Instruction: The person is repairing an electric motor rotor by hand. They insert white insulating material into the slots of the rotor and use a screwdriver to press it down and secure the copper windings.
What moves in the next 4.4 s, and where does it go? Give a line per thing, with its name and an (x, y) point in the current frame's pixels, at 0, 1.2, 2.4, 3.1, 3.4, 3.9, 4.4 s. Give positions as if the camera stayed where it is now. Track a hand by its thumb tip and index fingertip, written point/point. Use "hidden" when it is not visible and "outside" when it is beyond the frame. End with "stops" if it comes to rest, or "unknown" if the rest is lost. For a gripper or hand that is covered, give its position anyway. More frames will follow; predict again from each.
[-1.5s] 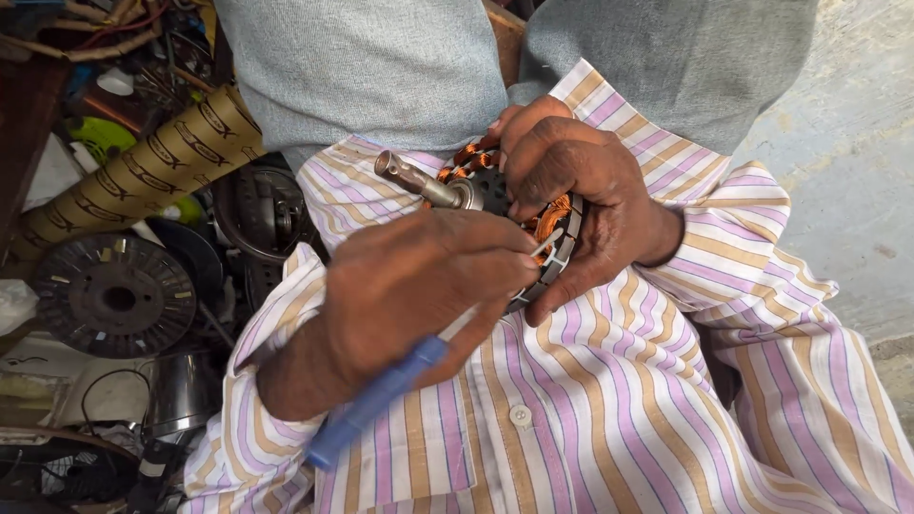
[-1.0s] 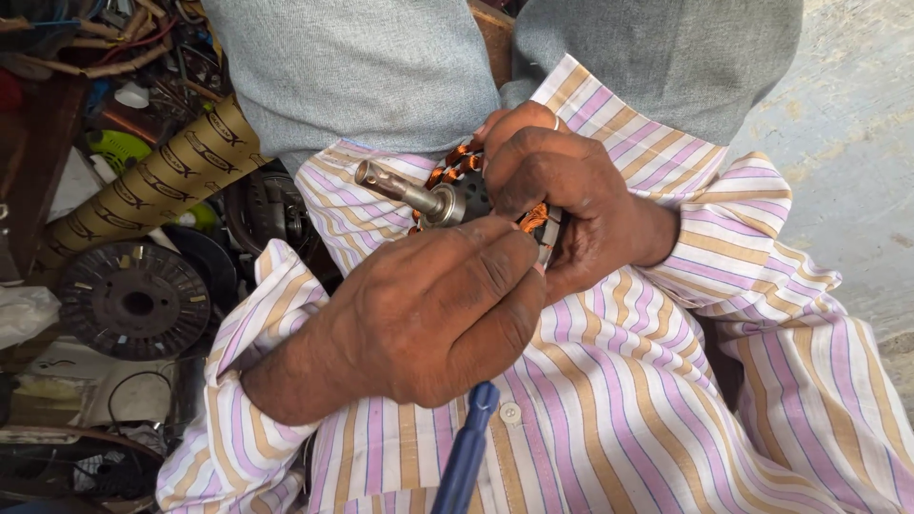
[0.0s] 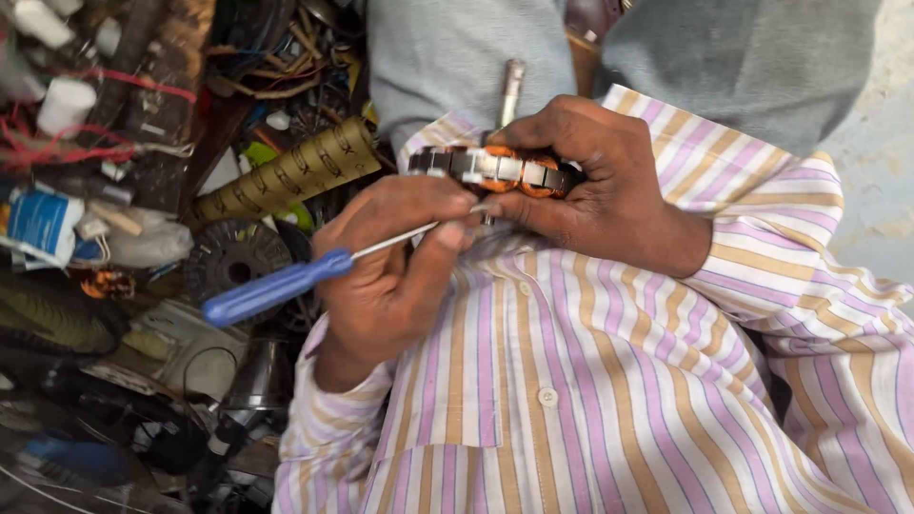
motor rotor with copper windings: (494, 171) (494, 152) (547, 158) (509, 151) (500, 151) (496, 150) (507, 159)
blue-handled screwdriver: (340, 261) (538, 301) (442, 161) (497, 274) (312, 226) (515, 301) (554, 222)
left hand: (452, 224)/(454, 204) (527, 214)/(516, 210) (526, 171)/(517, 169) (553, 215)/(540, 201) (457, 181)/(447, 181) (524, 213)/(518, 209) (530, 306)/(530, 290)
right hand: (488, 214)/(503, 143) (494, 178)/(516, 129) (551, 178)/(520, 138) (545, 185)/(511, 131) (544, 180)/(517, 125) (544, 173)/(515, 121) (560, 166)/(526, 117)

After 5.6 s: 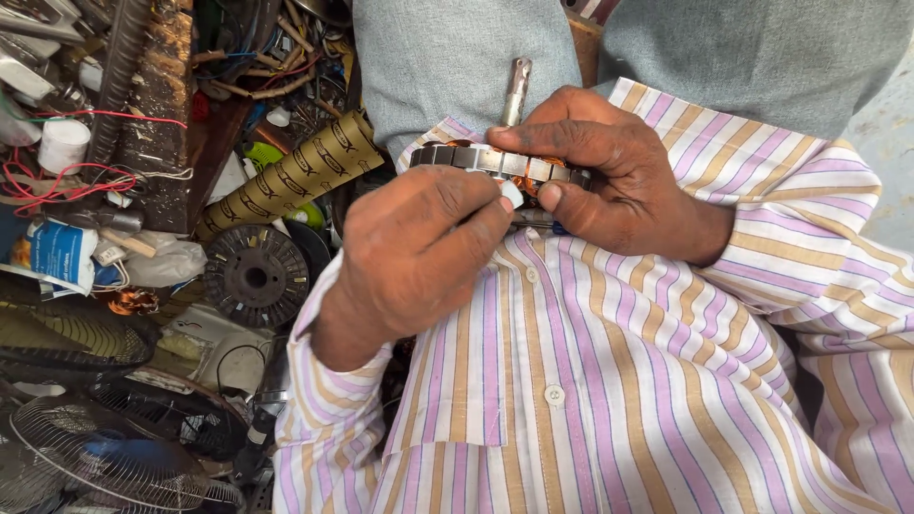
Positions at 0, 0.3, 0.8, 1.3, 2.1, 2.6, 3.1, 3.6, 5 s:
motor rotor with copper windings: (497, 164) (501, 163) (504, 160) (503, 159) (501, 169) (478, 209) (479, 214) (508, 197) (461, 182)
small white insulation piece: (510, 194) (517, 185) (522, 177) (520, 173) (518, 165) hidden hidden hidden (473, 179)
left hand: (498, 214)/(505, 202) (510, 205)/(512, 195) (520, 201)/(519, 189) (536, 206)/(524, 192) (514, 177)/(498, 148) (516, 278)/(486, 260) (525, 276)/(496, 266) (513, 251)/(500, 241) (442, 188)/(444, 175)
right hand: (548, 198)/(509, 143) (545, 196)/(510, 143) (541, 196)/(507, 140) (540, 196)/(508, 136) (527, 189)/(511, 139) (530, 270)/(533, 212) (530, 276)/(528, 214) (524, 268)/(522, 223) (493, 182)/(481, 143)

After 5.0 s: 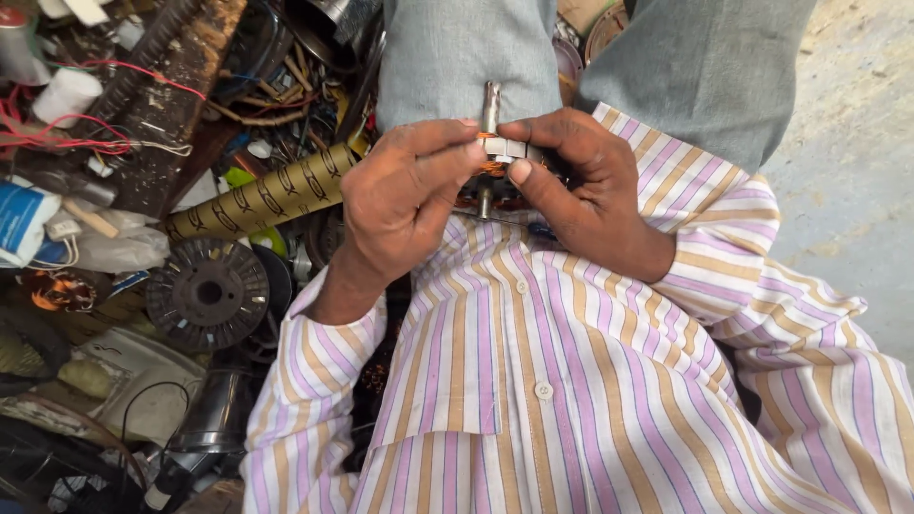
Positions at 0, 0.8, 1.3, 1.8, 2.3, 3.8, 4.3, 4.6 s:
motor rotor with copper windings: (491, 160) (500, 159) (502, 169) (491, 170) (512, 164) (519, 165) (504, 155) (510, 156)
left hand: (473, 164)/(484, 146) (491, 164)/(484, 153) (480, 167)/(473, 165) (468, 170)/(484, 159) (467, 160)/(502, 164) (487, 147)/(514, 135) (237, 81)/(214, 50) outside
right hand: (517, 165)/(512, 131) (525, 164)/(506, 131) (500, 197)/(495, 134) (527, 179)/(512, 135) (522, 173)/(527, 144) (552, 182)/(551, 137) (558, 140)/(553, 102) (560, 131)/(552, 95)

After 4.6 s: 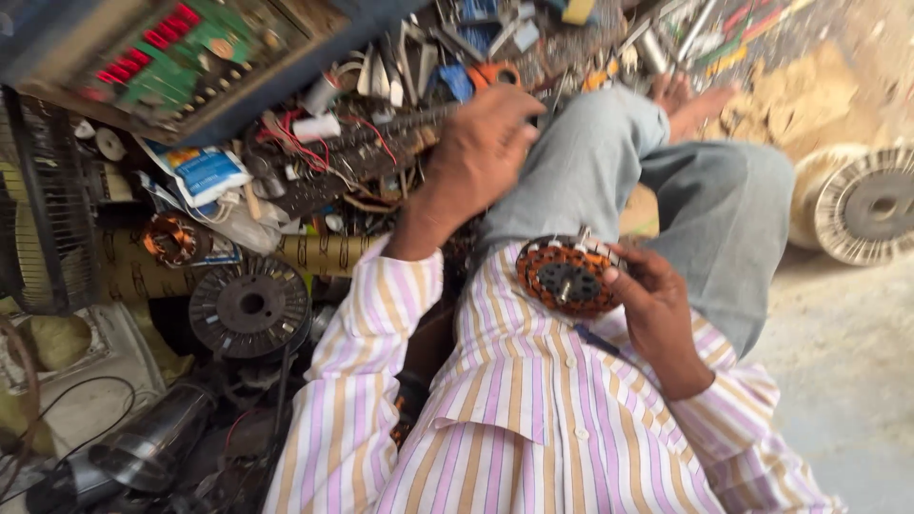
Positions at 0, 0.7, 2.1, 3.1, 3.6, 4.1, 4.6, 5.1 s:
motor rotor with copper windings: (570, 276) (575, 261) (577, 261) (578, 268) (588, 275) (599, 265) (596, 274) (595, 266)
left hand: (533, 129)/(537, 104) (293, 28)/(287, 14) (254, 209)/(244, 195) (539, 286)/(560, 282) (585, 247)/(602, 244) (579, 258)/(591, 252) (576, 274)/(596, 265) (575, 297)/(575, 294)
right hand: (610, 271)/(611, 249) (623, 260)/(621, 239) (624, 254)/(619, 232) (612, 278)/(614, 256) (614, 277)/(616, 256) (606, 280)/(608, 258) (595, 288)/(605, 269) (609, 286)/(619, 264)

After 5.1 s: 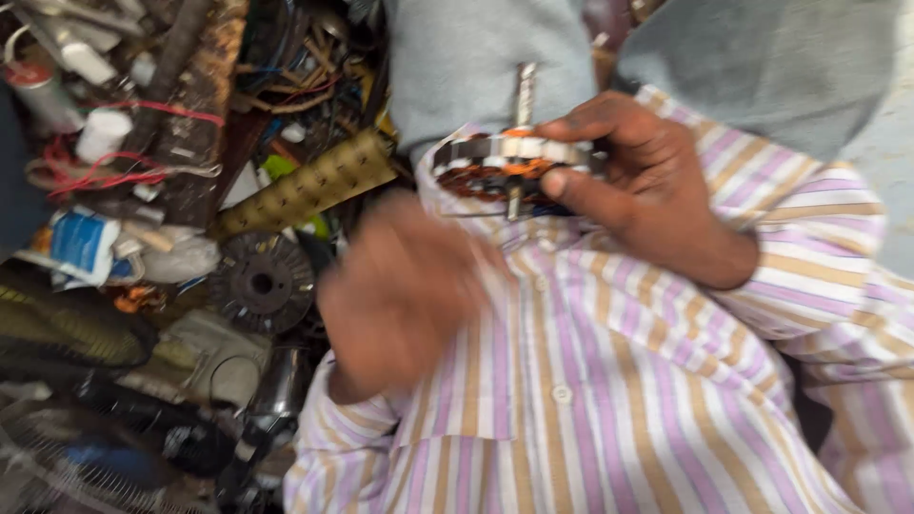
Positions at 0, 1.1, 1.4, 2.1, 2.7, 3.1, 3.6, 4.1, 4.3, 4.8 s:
motor rotor with copper windings: (517, 161) (553, 205) (577, 182) (590, 148) (583, 169) (579, 168) (576, 171) (561, 198) (544, 204) (515, 197)
blue-handled screwdriver: (534, 210) (388, 314) (535, 305) (641, 244) (526, 320) (534, 308) (557, 341) (432, 247) (430, 231) (492, 321)
left hand: (472, 284)/(473, 276) (439, 299)/(410, 281) (583, 269)/(549, 255) (604, 222)/(632, 205) (593, 264)/(579, 260) (580, 250)/(570, 237) (626, 260)/(590, 258) (501, 237)/(473, 212) (509, 230)/(484, 203) (517, 272)/(518, 231)
right hand: (551, 178)/(551, 138) (582, 231)/(537, 203) (596, 219)/(552, 190) (585, 215)/(552, 186) (596, 219)/(555, 189) (600, 218)/(552, 187) (604, 224)/(547, 191) (575, 235)/(537, 197) (538, 245)/(516, 191) (545, 223)/(522, 175)

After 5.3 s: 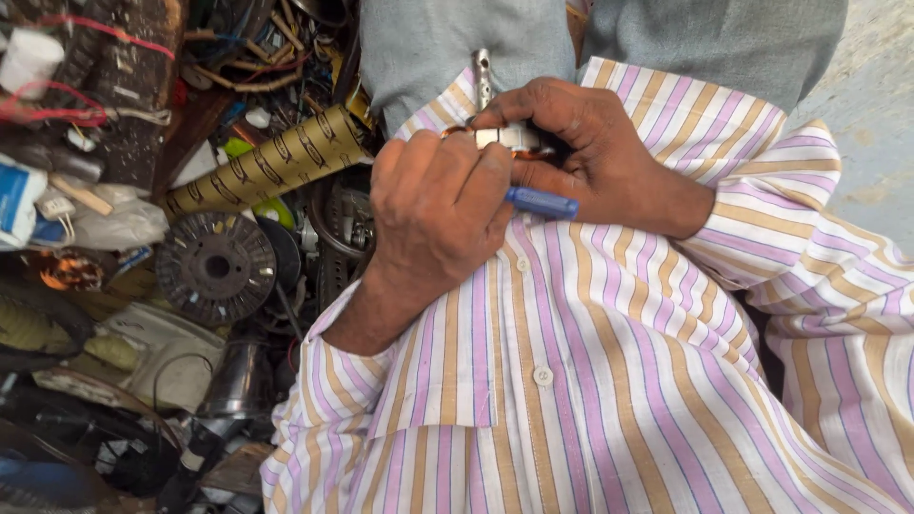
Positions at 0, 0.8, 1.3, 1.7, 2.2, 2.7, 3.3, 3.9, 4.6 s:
motor rotor with copper windings: (493, 143) (484, 142) (491, 144) (505, 148) (537, 133) (533, 136) (533, 144) (525, 139) (518, 135)
blue-handled screwdriver: (517, 197) (433, 226) (455, 234) (308, 230) (434, 228) (444, 181) (422, 191) (398, 202) (491, 237)
left hand: (511, 170)/(495, 151) (465, 175)/(464, 152) (479, 179)/(485, 151) (342, 201)/(400, 173) (521, 175)/(518, 154) (509, 150)/(501, 139) (504, 167)/(488, 160) (492, 165)/(481, 152) (528, 173)/(527, 167)
right hand: (497, 174)/(485, 121) (518, 163)/(506, 131) (517, 163)/(516, 133) (544, 160)/(543, 133) (576, 145)/(567, 110) (565, 151)/(557, 117) (574, 152)/(559, 120) (553, 160)/(544, 127) (525, 166)/(512, 132)

